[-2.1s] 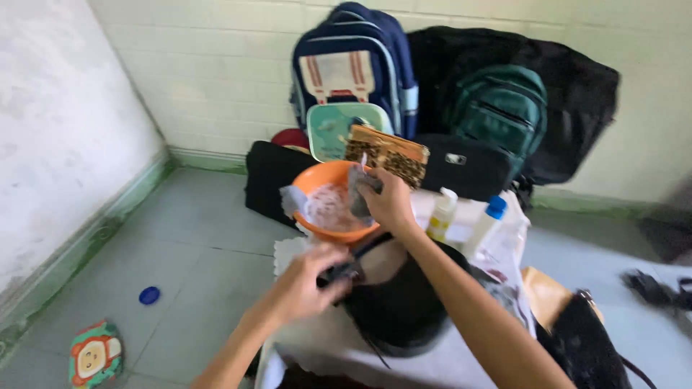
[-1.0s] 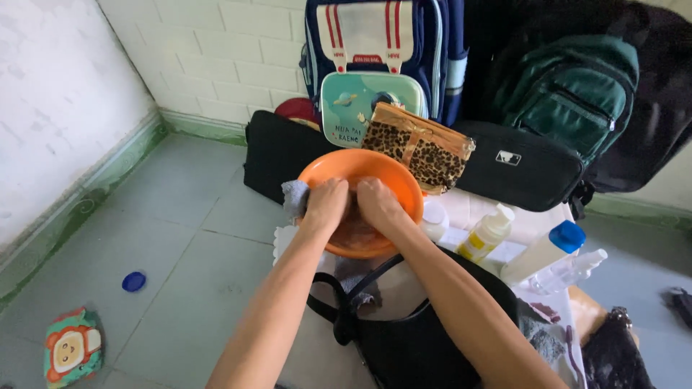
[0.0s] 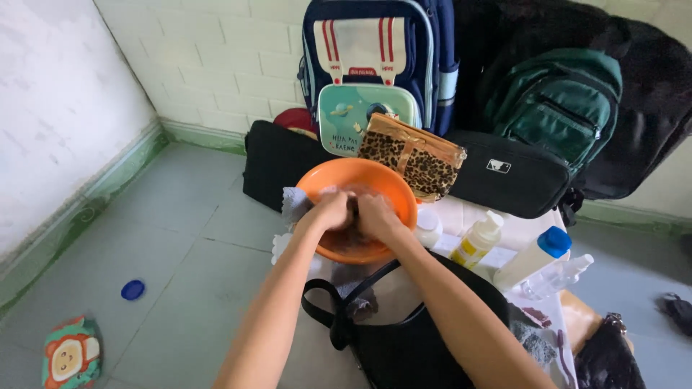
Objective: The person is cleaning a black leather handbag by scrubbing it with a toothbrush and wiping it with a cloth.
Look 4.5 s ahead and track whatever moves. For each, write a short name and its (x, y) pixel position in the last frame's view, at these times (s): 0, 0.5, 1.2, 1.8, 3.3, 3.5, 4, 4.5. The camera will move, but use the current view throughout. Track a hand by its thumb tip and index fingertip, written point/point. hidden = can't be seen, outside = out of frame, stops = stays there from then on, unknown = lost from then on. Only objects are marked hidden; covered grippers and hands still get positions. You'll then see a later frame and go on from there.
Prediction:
grey and pink wiping cloth: (353, 211) (347, 210) (346, 206) (358, 201) (349, 209) (349, 217) (355, 209) (364, 199)
left hand: (339, 207)/(349, 208) (325, 207)/(330, 203) (348, 177)/(354, 184) (342, 193)/(348, 187) (350, 205)/(358, 210) (362, 208)/(362, 222) (347, 202)/(349, 205) (367, 199)/(356, 228)
right hand: (362, 215)/(360, 212) (364, 218)/(357, 215) (368, 209)/(365, 176) (369, 196)/(366, 190) (369, 222)/(351, 184) (361, 208)/(363, 191) (356, 217)/(358, 225) (361, 192)/(367, 184)

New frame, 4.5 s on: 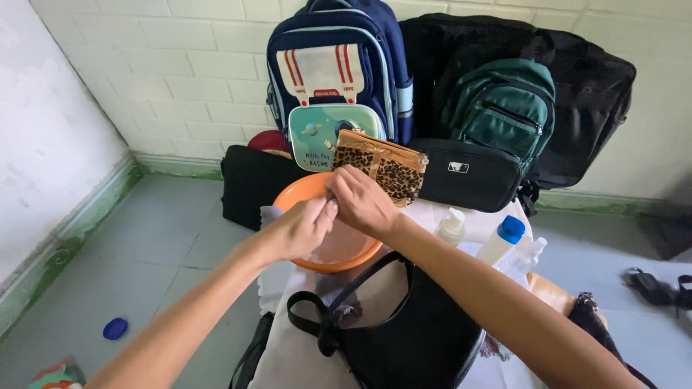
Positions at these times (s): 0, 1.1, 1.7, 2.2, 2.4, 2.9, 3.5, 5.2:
grey and pink wiping cloth: (330, 200) (265, 196) (306, 264) outside outside outside outside outside
left hand: (333, 199)/(326, 226) (275, 213)/(263, 229) (309, 282)/(305, 283) outside outside outside outside outside
right hand: (326, 193)/(331, 186) (328, 185)/(337, 178) (352, 217)/(336, 241) outside outside outside outside outside

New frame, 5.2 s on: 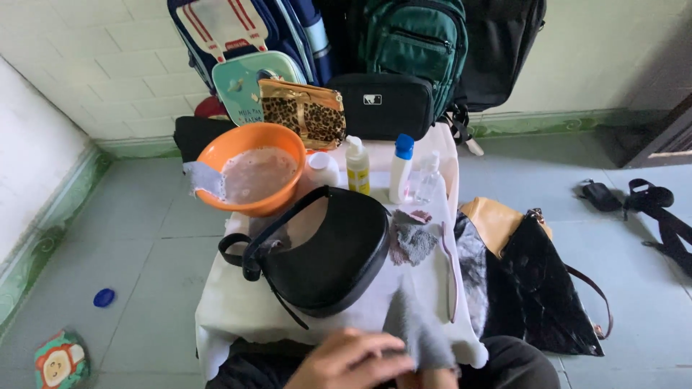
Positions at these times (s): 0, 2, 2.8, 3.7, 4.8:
black leather handbag: (333, 257) (341, 284) (348, 282) (368, 296) (350, 275)
grey and pink wiping cloth: (416, 330) hidden (377, 309) (449, 279) (392, 275)
left hand: (390, 372)/(414, 364) (282, 214)/(315, 251) (349, 213)/(344, 258) (313, 349)/(318, 257) (319, 324)/(306, 265)

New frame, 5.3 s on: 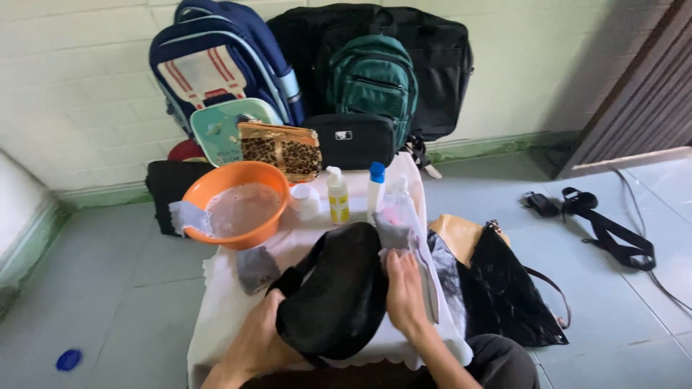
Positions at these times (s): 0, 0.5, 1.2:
black leather handbag: (337, 294) (307, 283) (327, 263)
grey and pink wiping cloth: (395, 232) (352, 307) (308, 319)
left hand: (307, 344)/(286, 311) (318, 357)/(285, 307) (331, 344)/(318, 283)
right hand: (392, 263)/(379, 256) (369, 367)/(356, 361) (379, 299)/(366, 279)

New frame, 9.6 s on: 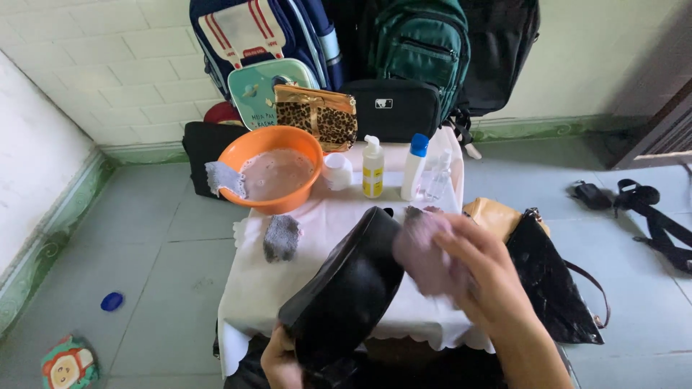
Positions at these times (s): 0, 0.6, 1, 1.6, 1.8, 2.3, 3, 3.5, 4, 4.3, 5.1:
black leather handbag: (344, 292) (350, 286) (376, 254) (359, 261) (358, 264) (355, 249) stops
grey and pink wiping cloth: (427, 254) (369, 261) (366, 299) (443, 334) (438, 315) (298, 167) (274, 176) (280, 164) (268, 162) (277, 158) (282, 160)
left hand: (298, 348)/(303, 323) (312, 334)/(316, 303) (323, 312)/(324, 300) (298, 287)/(306, 275) (290, 292)/(302, 280) (235, 314)/(247, 300) (213, 177)/(219, 166) (261, 173)/(261, 166) (259, 175)/(267, 167) (261, 172)/(263, 160) (266, 160)/(267, 159)
right hand: (441, 251)/(426, 231) (371, 282)/(360, 256) (339, 347)/(329, 316) (462, 333)/(456, 317) (458, 305)/(450, 291) (294, 169)/(297, 162) (268, 165)/(278, 163) (292, 159)/(291, 158) (279, 173)/(272, 162) (281, 160)/(287, 151) (289, 156)/(286, 152)

